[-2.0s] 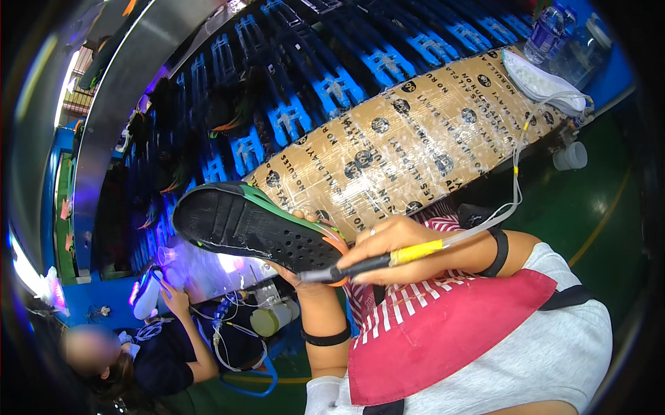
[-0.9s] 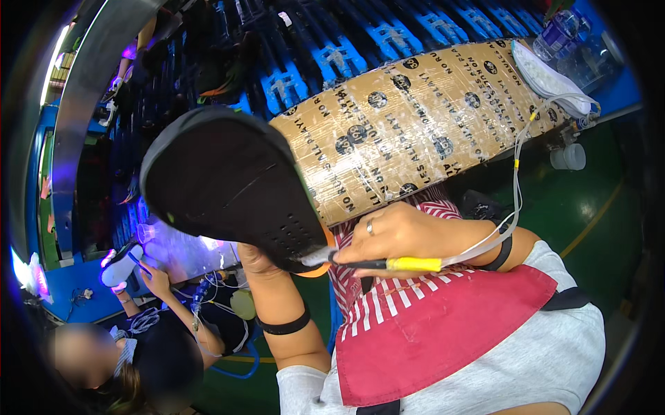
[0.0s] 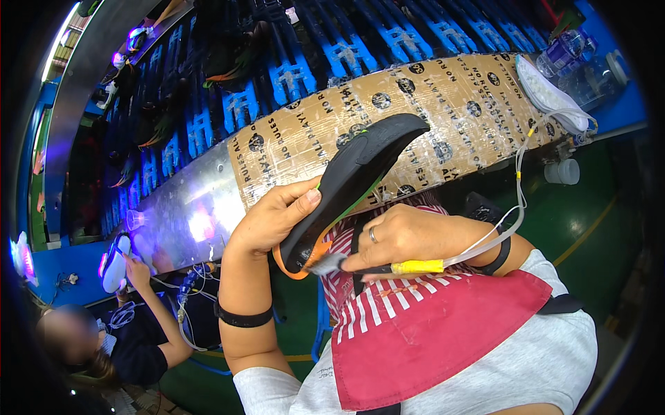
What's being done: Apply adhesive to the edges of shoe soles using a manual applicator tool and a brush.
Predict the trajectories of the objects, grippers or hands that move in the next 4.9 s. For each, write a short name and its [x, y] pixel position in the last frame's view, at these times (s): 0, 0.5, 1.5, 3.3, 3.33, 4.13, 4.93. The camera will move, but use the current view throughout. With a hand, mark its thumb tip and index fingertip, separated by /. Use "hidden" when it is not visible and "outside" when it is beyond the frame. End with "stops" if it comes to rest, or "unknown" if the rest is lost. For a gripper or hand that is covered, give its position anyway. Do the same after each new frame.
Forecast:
glue brush with yellow-taped handle: [379, 269] [379, 240] [398, 186] [327, 216] [319, 227] [331, 259] [356, 277]
black sole with orange-green trim: [348, 192] [310, 165] [307, 206] [298, 171] [298, 173] [274, 168] [230, 186]
left hand: [321, 192]/[335, 180] [280, 180]/[299, 169] [276, 236]/[315, 204] [289, 225]/[315, 184] [289, 224]/[315, 183] [263, 227]/[294, 167] [223, 246]/[252, 174]
right hand: [374, 267]/[350, 266] [376, 257]/[360, 241] [377, 199]/[367, 180] [318, 231]/[315, 210] [318, 236]/[315, 217] [324, 257]/[316, 238] [350, 293]/[328, 274]

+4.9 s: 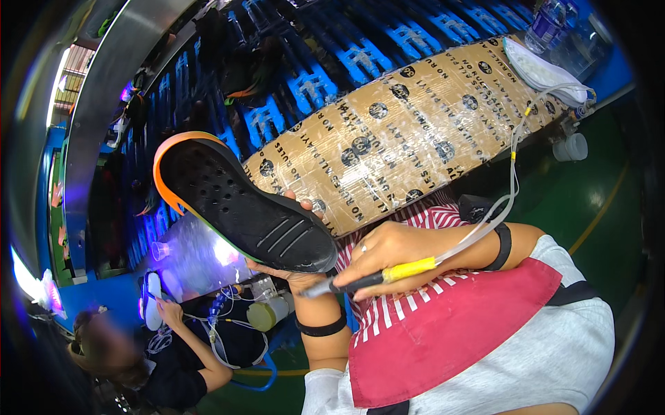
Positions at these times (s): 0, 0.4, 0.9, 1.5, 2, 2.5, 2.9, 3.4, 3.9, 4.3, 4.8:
glue brush with yellow-taped handle: [366, 280] [372, 270] [389, 278] [389, 269] [392, 280] [384, 255] [374, 196] [374, 205] [393, 173] [405, 155] [424, 145]
black sole with orange-green trim: [244, 210] [257, 190] [333, 186] [335, 197] [311, 176] [293, 179] [327, 195] [326, 205] [271, 207] [129, 246] [57, 95]
left hand: [244, 264]/[263, 196] [237, 261]/[273, 193] [276, 228]/[299, 186] [288, 221]/[307, 195] [262, 229]/[287, 184] [259, 234]/[284, 189] [290, 238]/[312, 201] [293, 244]/[317, 211] [270, 268]/[237, 249] [161, 353]/[135, 313] [49, 122]/[52, 138]
right hand: [362, 295]/[340, 280] [367, 280]/[348, 272] [388, 274]/[363, 274] [393, 266]/[368, 264] [388, 280]/[366, 278] [381, 275]/[364, 261] [363, 219]/[354, 204] [363, 218]/[354, 202] [388, 187]/[377, 167] [404, 162]/[394, 149] [416, 146]/[409, 145]

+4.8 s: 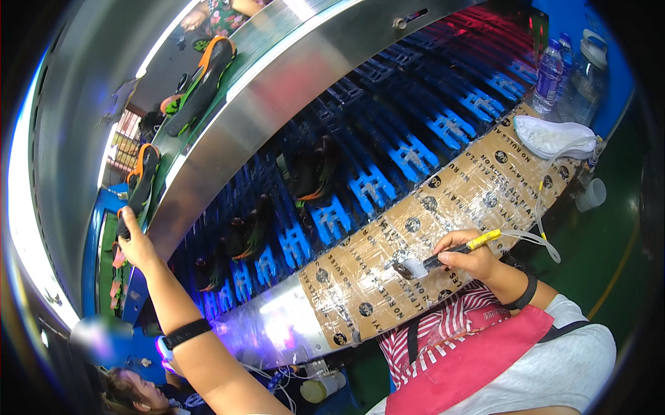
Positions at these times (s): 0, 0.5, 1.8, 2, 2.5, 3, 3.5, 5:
glue brush with yellow-taped handle: [449, 254] [438, 249] [412, 228] [415, 222] [430, 240] [454, 258] [439, 281] [384, 363]
black sole with orange-green trim: [140, 189] [145, 169] [148, 161] stops
black sole with orange-green trim: hidden hidden [131, 238] [127, 256] [312, 321] [324, 314] [320, 328] [354, 314]
left hand: [132, 206]/[131, 215] [129, 190]/[114, 217] [115, 272]/[119, 271] [123, 300]/[126, 292] [305, 359]/[305, 353] [319, 333]/[342, 311] [328, 355]/[340, 321] [360, 337]/[383, 316]
right hand: [443, 257]/[438, 255] [428, 255]/[425, 252] [406, 233]/[401, 226] [409, 227]/[402, 221] [422, 242]/[417, 236] [450, 264]/[445, 254] [436, 288]/[429, 277] [378, 365]/[368, 357]

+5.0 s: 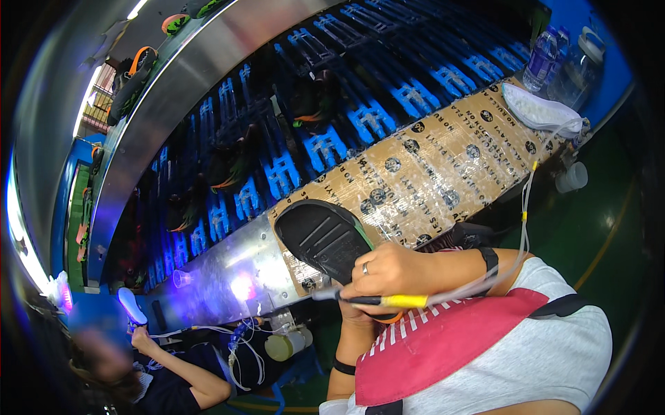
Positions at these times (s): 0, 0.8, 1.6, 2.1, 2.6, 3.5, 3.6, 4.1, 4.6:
glue brush with yellow-taped handle: [369, 300] [375, 288] [379, 302] [392, 305] [386, 299] [385, 301] [391, 304] [400, 246] [387, 247]
black sole with orange-green trim: [332, 252] [302, 254] [271, 258] [312, 238] [356, 236] [369, 250] [359, 249] [295, 265] [330, 268]
left hand: [338, 277]/[362, 257] [303, 279]/[329, 246] [275, 292]/[301, 247] [300, 277]/[311, 243] [328, 258]/[342, 244] [341, 258]/[353, 253] [330, 252]/[345, 248] [264, 286]/[278, 255] [309, 294]/[334, 260]
right hand: [362, 302]/[352, 292] [366, 302]/[356, 291] [376, 312]/[359, 302] [388, 305]/[370, 307] [386, 298]/[364, 300] [383, 305]/[365, 302] [392, 311]/[373, 307] [393, 262]/[381, 247] [377, 257]/[367, 246]

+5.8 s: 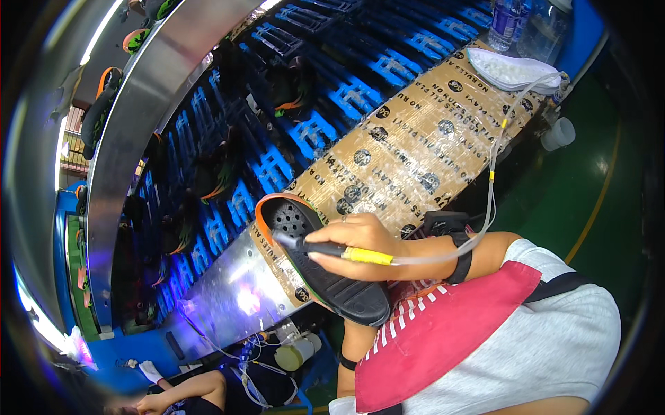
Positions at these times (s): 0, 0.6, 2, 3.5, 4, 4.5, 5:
glue brush with yellow-taped handle: [332, 249] [334, 296] [361, 309] [382, 304] [389, 304] [378, 296] [374, 216]
black sole with orange-green trim: [320, 259] [301, 239] [265, 267] [355, 256] [344, 266] [339, 258] [343, 265]
left hand: [317, 288]/[331, 252] [309, 280]/[319, 245] [273, 314]/[276, 251] [305, 267]/[317, 248] [299, 273]/[312, 259] [295, 272]/[320, 256] [306, 284]/[329, 259]
right hand: [318, 260]/[315, 243] [333, 295]/[319, 284] [356, 323]/[335, 313] [394, 308]/[371, 309] [394, 300]/[371, 304] [379, 309]/[363, 301] [361, 239]/[355, 225]

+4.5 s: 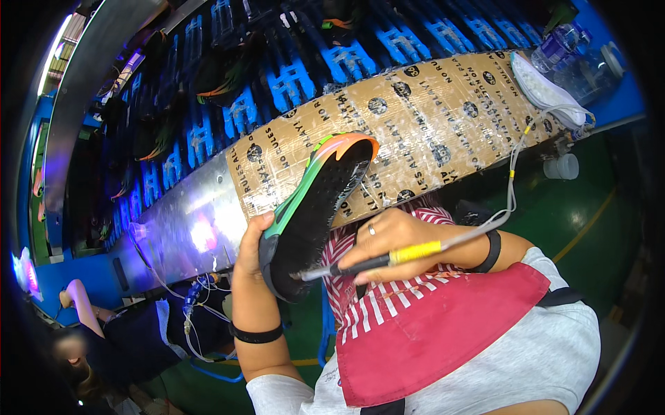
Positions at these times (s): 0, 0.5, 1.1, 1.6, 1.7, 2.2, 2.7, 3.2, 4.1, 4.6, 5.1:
glue brush with yellow-taped handle: [366, 264] [382, 172] [406, 154] [429, 136] [431, 134] [440, 124] [439, 119] [439, 127] [452, 125] stops
black sole with orange-green trim: [315, 213] [319, 221] [258, 204] [251, 200] [252, 199] [253, 205] [102, 205] [44, 104] [61, 80] stops
left hand: [270, 214]/[301, 203] [279, 232]/[310, 209] [218, 272]/[213, 239] [205, 260]/[220, 241] [205, 260]/[220, 240] [214, 258]/[205, 237] [78, 318]/[57, 277] [34, 125]/[31, 149] [48, 180]/[50, 186] [43, 193]/[34, 197] [40, 195]/[38, 204]
right hand: [363, 280]/[348, 266] [361, 193]/[358, 175] [396, 165]/[388, 146] [429, 136]/[419, 126] [429, 134]/[420, 126] [439, 123]/[432, 117] [442, 117]/[434, 113] [440, 125]/[433, 120] [461, 123]/[454, 121] stops

